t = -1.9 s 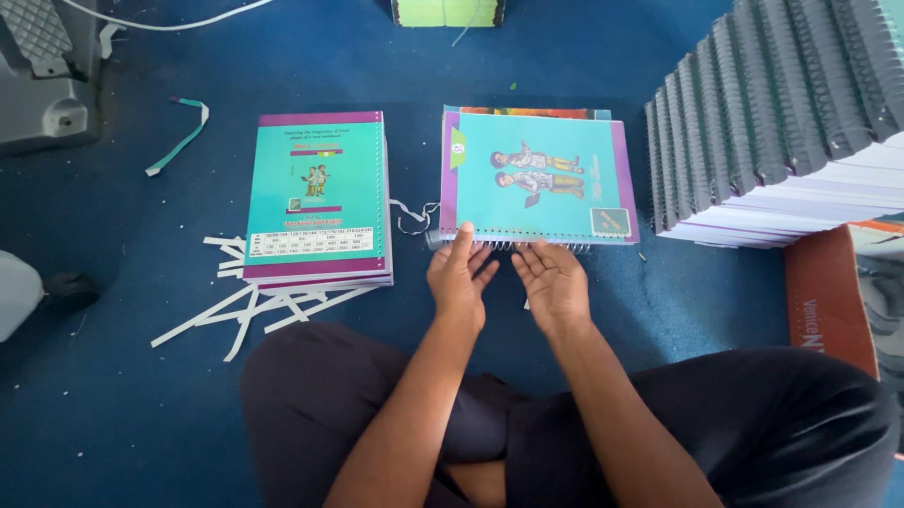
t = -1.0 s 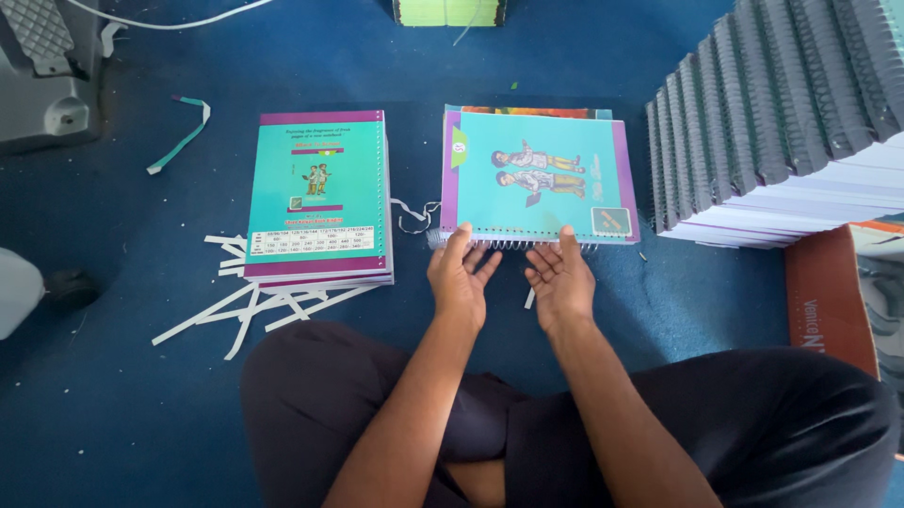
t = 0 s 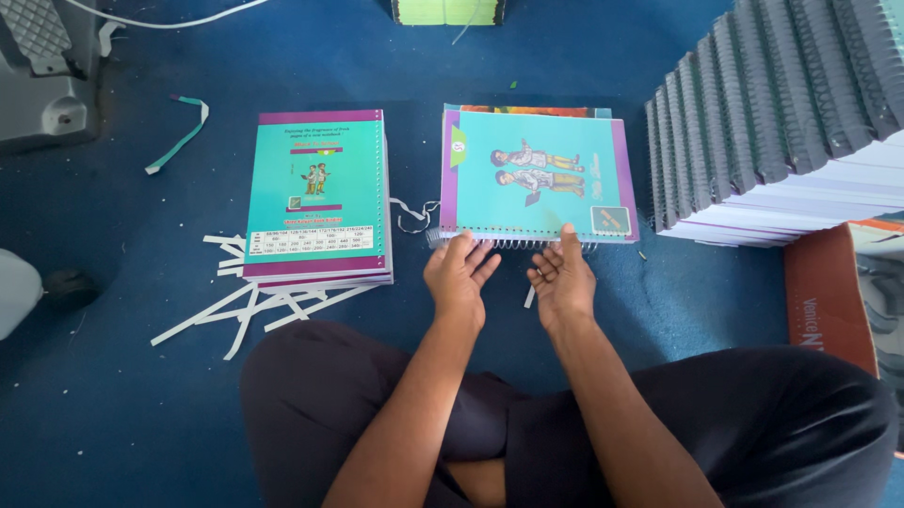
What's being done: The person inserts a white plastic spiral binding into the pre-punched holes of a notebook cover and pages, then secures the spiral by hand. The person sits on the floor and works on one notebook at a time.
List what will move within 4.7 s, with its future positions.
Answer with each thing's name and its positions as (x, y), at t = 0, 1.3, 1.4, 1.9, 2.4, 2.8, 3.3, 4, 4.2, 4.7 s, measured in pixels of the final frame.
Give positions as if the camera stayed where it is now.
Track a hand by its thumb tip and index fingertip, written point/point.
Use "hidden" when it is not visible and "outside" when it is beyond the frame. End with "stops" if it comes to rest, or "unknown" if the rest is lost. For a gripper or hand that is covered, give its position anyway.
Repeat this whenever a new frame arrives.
left hand: (465, 232)/(469, 236) (448, 221)/(465, 237) (449, 220)/(466, 233) (476, 231)/(475, 234) (496, 240)/(490, 228) (491, 230)/(487, 239) (478, 234)/(477, 232) (476, 239)/(473, 229) (475, 230)/(471, 233) (465, 237)/(467, 230)
right hand: (571, 226)/(555, 247) (598, 239)/(567, 248) (598, 240)/(569, 249) (603, 240)/(574, 247) (600, 236)/(576, 249) (598, 238)/(576, 236) (581, 228)/(560, 235) (541, 228)/(540, 239) (544, 236)/(535, 231) (533, 235)/(536, 235)

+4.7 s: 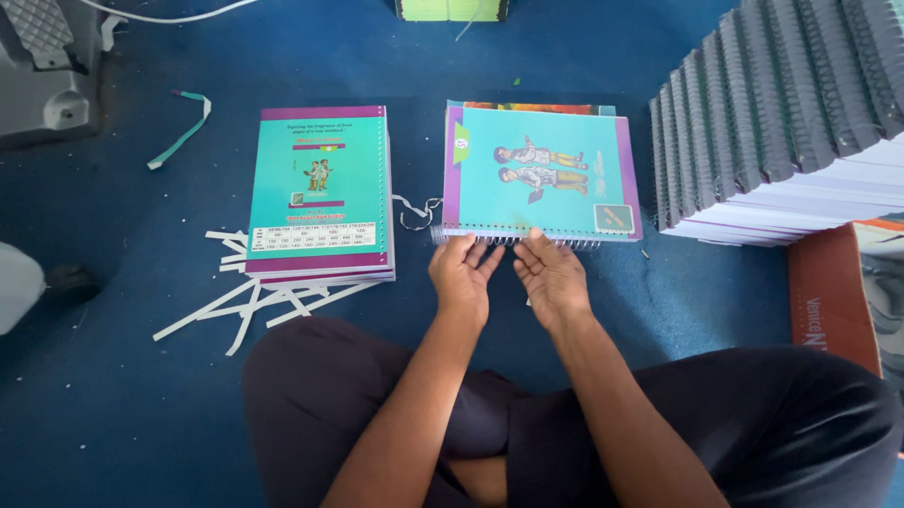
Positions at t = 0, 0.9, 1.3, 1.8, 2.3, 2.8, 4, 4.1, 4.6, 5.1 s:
left hand: (466, 234)/(468, 227) (457, 230)/(462, 226) (462, 223)/(463, 231) (461, 233)/(465, 230) (462, 223)/(465, 232) (482, 229)/(478, 235) (474, 233)/(473, 229) (482, 239)/(480, 227) (482, 231)/(479, 231) (487, 234)/(481, 224)
right hand: (535, 232)/(538, 233) (559, 228)/(545, 239) (568, 232)/(551, 230) (569, 226)/(555, 245) (577, 229)/(558, 235) (601, 238)/(561, 237) (605, 234)/(582, 243) (606, 231)/(584, 245) (608, 226)/(580, 239) (546, 233)/(548, 226)

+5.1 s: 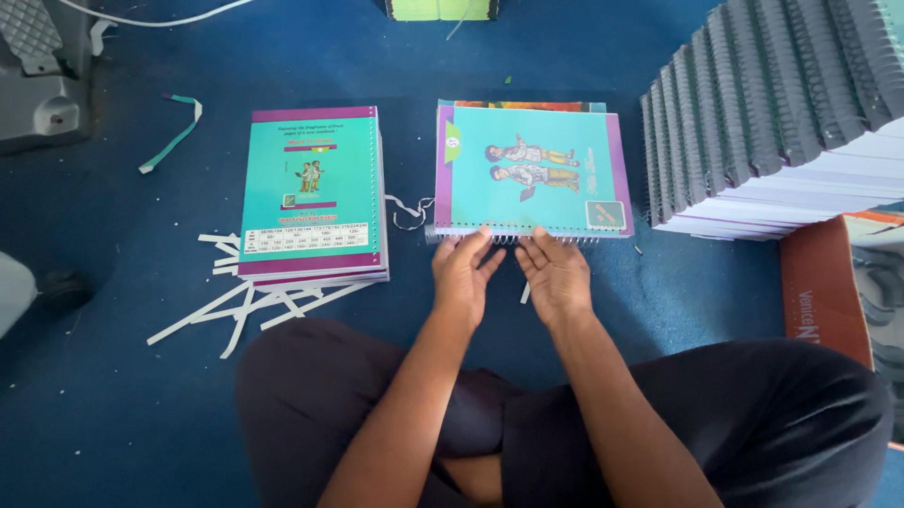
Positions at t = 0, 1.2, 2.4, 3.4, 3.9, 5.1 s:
left hand: (482, 232)/(476, 223) (467, 227)/(472, 226) (462, 237)/(465, 230) (455, 233)/(460, 229) (456, 220)/(458, 238) (449, 225)/(454, 223)
right hand: (540, 231)/(543, 224) (532, 225)/(535, 233) (567, 221)/(554, 230) (570, 220)/(556, 239) (578, 230)/(559, 230) (597, 226)/(575, 236)

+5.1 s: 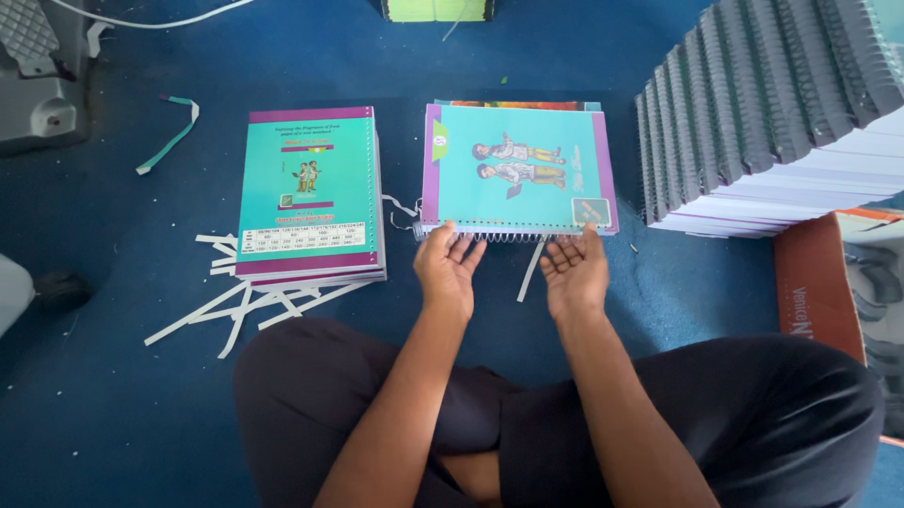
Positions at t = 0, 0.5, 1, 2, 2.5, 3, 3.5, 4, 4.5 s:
left hand: (446, 223)/(451, 222) (454, 229)/(454, 225) (454, 217)/(457, 227) (458, 221)/(462, 219) (459, 214)/(460, 228) (464, 228)/(464, 223) (458, 223)/(461, 221) (458, 215)/(462, 230) (462, 229)/(461, 225)
right hand: (594, 224)/(573, 235) (601, 217)/(571, 231) (561, 223)/(555, 218) (535, 224)/(534, 224) (534, 226)/(536, 223) (542, 216)/(533, 228) (540, 221)/(529, 230) (541, 228)/(531, 227) (544, 219)/(531, 237)

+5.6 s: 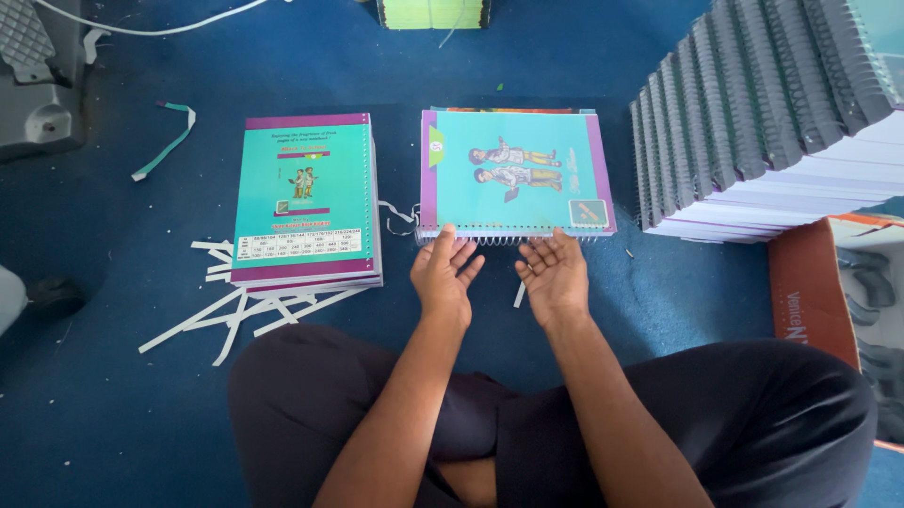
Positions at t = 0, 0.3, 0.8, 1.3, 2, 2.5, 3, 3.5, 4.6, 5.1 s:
right hand: (561, 229)/(544, 235) (562, 224)/(544, 243) (568, 230)/(550, 236) (570, 223)/(555, 247) (599, 232)/(577, 236) (599, 223)/(575, 237) (600, 216)/(577, 231) (549, 234)/(550, 228) (533, 224)/(531, 231) (522, 235)/(525, 226)

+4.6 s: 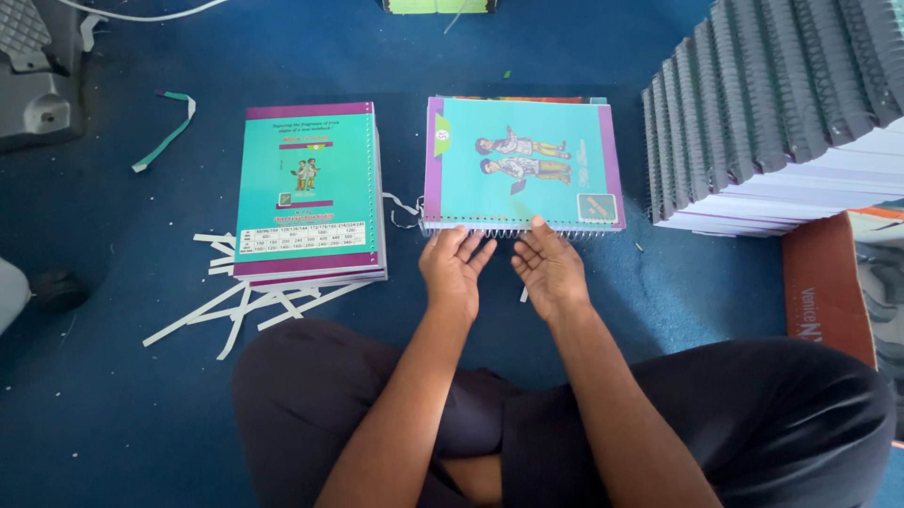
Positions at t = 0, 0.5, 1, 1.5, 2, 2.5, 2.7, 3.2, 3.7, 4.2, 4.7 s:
left hand: (459, 226)/(460, 220) (456, 216)/(461, 226) (447, 219)/(451, 230) (439, 228)/(444, 221) (436, 217)/(446, 230) (436, 218)/(447, 229) (436, 217)/(447, 228) (436, 218)/(445, 221) (446, 227)/(448, 220) (453, 214)/(451, 230) (447, 222)/(450, 223)
right hand: (537, 220)/(535, 227) (526, 232)/(529, 223) (538, 223)/(527, 226) (539, 220)/(531, 233) (609, 239)/(588, 238) (602, 240)/(593, 235) (604, 238)/(597, 236) (613, 233)/(603, 238) (617, 224)/(594, 234) (580, 225)/(569, 220) (578, 215)/(564, 229)

